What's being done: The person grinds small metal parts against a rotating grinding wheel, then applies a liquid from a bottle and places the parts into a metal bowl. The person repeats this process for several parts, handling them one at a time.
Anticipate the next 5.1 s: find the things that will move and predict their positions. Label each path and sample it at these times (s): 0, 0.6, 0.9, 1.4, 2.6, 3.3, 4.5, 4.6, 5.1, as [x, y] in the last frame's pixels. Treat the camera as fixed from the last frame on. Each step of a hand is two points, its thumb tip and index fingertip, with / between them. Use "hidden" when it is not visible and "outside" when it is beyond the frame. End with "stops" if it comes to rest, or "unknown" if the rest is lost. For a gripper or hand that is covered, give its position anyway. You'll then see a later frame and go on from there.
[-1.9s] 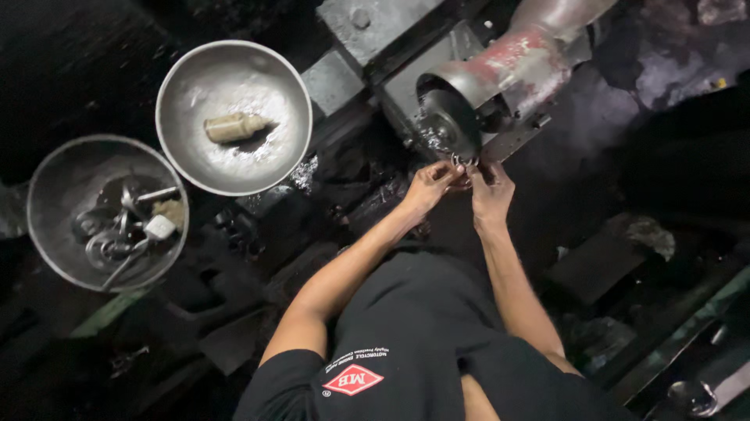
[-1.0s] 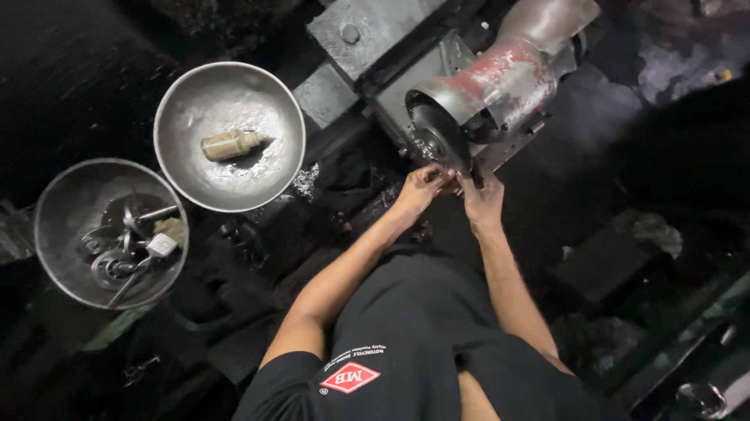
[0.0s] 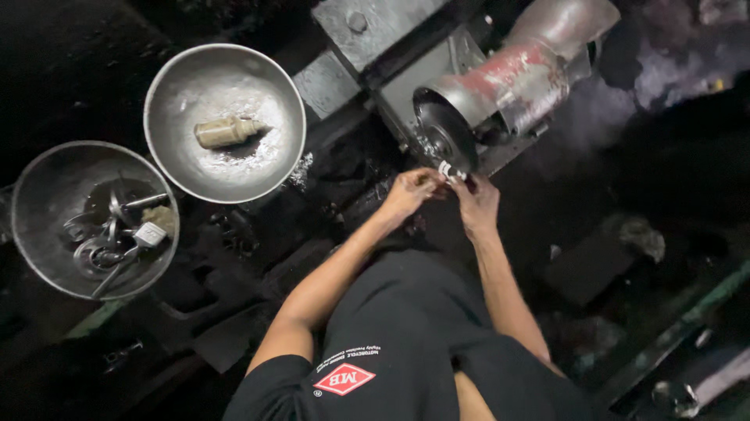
small steel ball bearing: [450, 172] [455, 175] [456, 174] [458, 172] [465, 171] [465, 163] [148, 318] [135, 312] [133, 224]
yellowish plastic squeeze bottle: [229, 132] [229, 132] [229, 132] [229, 132] [229, 132] [229, 132] [143, 172] [153, 155] [38, 180]
left hand: [440, 178]/[445, 177] [443, 179]/[450, 180] [444, 174]/[451, 177] [446, 173]/[453, 176] [454, 172]/[460, 170] [454, 163]/[458, 160] [128, 315]/[153, 309] [112, 304]/[133, 297] [109, 211]/[124, 209]
right hand: [452, 177]/[451, 172] [465, 185]/[462, 171] [467, 180]/[463, 171] [468, 178]/[465, 171] [483, 166]/[473, 158] [484, 152]/[469, 146] [176, 172]/[144, 143] [162, 150]/[132, 119] outside

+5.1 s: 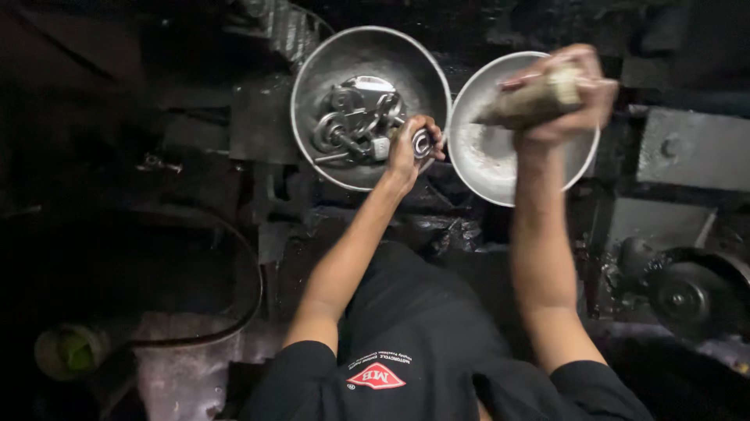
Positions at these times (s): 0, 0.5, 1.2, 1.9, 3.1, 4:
small steel ball bearing: [422, 143] [426, 130] [422, 139] [416, 142] [445, 32] [410, 131]
yellowish plastic squeeze bottle: [533, 101] [471, 106] [462, 113] [482, 112] [505, 122] [556, 67]
left hand: [420, 117]/[431, 128] [419, 107]/[428, 115] [395, 97]/[427, 108] [400, 96]/[430, 104] [448, 53]/outside [417, 132]/[401, 102]
right hand: [596, 79]/[555, 67] [503, 87]/[475, 82] [501, 98]/[464, 93] [528, 83]/[485, 92] [398, 196]/[370, 166] [627, 42]/[582, 24]

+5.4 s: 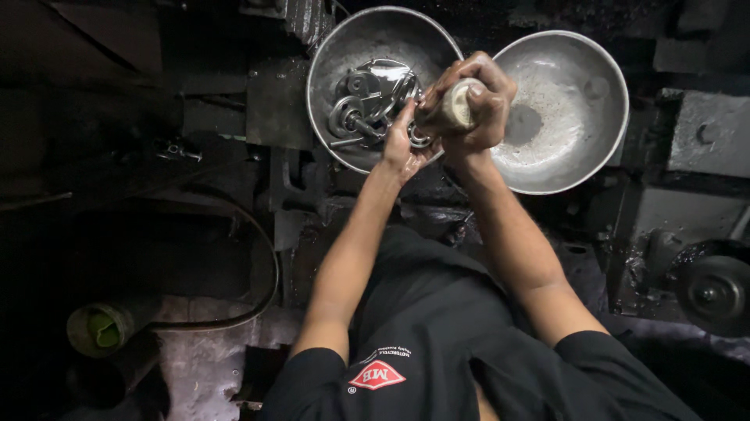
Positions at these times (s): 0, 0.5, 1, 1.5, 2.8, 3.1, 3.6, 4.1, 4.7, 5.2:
small steel ball bearing: [420, 133] [408, 96] [389, 64] [392, 81] [405, 81] [405, 81] [405, 81] [405, 81] hidden hidden
yellowish plastic squeeze bottle: [454, 106] [486, 97] [565, 135] [544, 119] stops
left hand: [404, 99]/[431, 99] [427, 105]/[430, 90] [410, 69]/[409, 54] [400, 89]/[395, 73] [350, 130]/[334, 91] [351, 137]/[371, 115] [362, 131]/[361, 126] [540, 196]/[544, 189] [379, 82]/[374, 59] [395, 48]/[382, 26]
right hand: [491, 94]/[447, 91] [526, 76]/[486, 74] [608, 119]/[590, 110] [569, 133]/[566, 122] [556, 161]/[549, 158] [555, 168]/[547, 164] [567, 179]/[561, 175] [576, 230]/[577, 224] [587, 359]/[584, 350] [577, 284]/[569, 278]

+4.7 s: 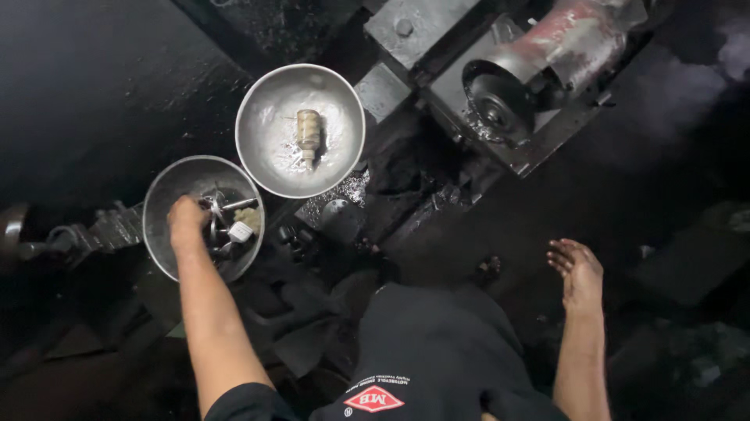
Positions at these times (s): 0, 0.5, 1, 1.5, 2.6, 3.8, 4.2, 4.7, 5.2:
small steel ball bearing: hidden hidden [213, 188] [132, 190] [258, 197] [260, 208] [216, 195] [108, 186] [44, 235]
yellowish plastic squeeze bottle: [308, 133] [308, 133] [308, 133] [308, 133] [191, 174] [179, 212] [281, 121] [326, 139] [326, 139]
left hand: [212, 210]/[197, 201] [177, 195]/[158, 192] [211, 203]/[198, 184] [132, 198]/[60, 181] [251, 197]/[229, 190] [213, 197]/[243, 175] [219, 198]/[213, 182] [106, 192]/[85, 177] [34, 243]/[18, 222]
right hand: [570, 248]/[562, 241] [460, 209]/[452, 209] [185, 207]/[157, 172] [268, 171]/[274, 136] [185, 147]/[180, 157] [159, 197]/[174, 205] [283, 82]/[282, 95] [355, 122]/[364, 102] [368, 146]/[363, 142]

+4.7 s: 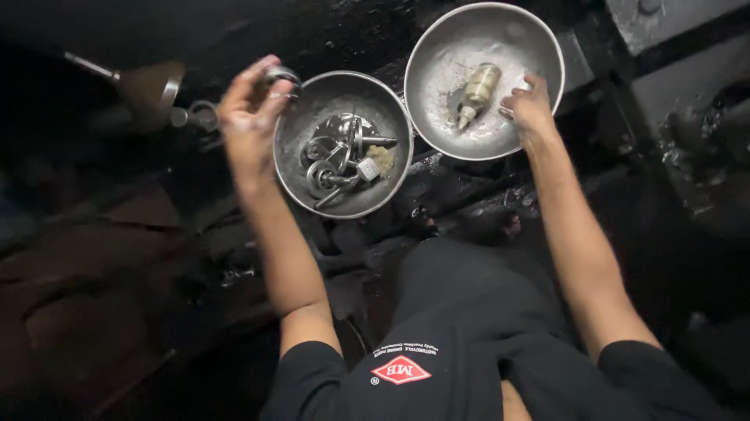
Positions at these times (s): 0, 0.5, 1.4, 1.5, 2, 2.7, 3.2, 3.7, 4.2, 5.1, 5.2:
small steel ball bearing: [281, 81] [216, 116] [448, 114] [449, 112] hidden hidden hidden hidden hidden hidden hidden
left hand: [288, 87]/[271, 63] [228, 120]/[214, 91] [452, 121]/[456, 103] [453, 124]/[457, 105] [479, 103]/[503, 85] [509, 242]/[504, 247] [568, 266]/[563, 272] [690, 228]/[685, 234] outside outside outside
right hand: [509, 92]/[524, 73] [535, 124]/[528, 117] [574, 217]/[562, 207] [573, 227]/[559, 216] [669, 258]/[659, 250] [694, 291]/[682, 282] outside outside outside outside outside

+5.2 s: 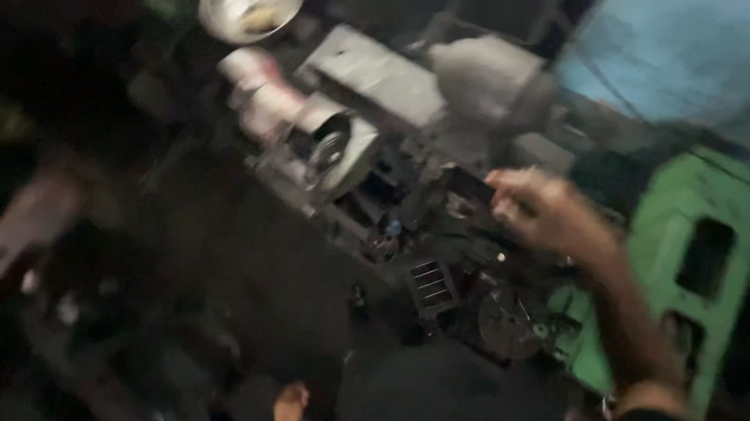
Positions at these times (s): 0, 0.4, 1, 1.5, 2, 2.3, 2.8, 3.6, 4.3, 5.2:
left hand: [296, 366]/[303, 358] [232, 328]/[242, 323] [151, 160]/[156, 165] [125, 4]/[132, 4] outside outside outside outside outside outside
right hand: [509, 214]/[502, 192] [283, 205]/[269, 188] [181, 23]/[179, 24] outside outside outside outside outside outside outside

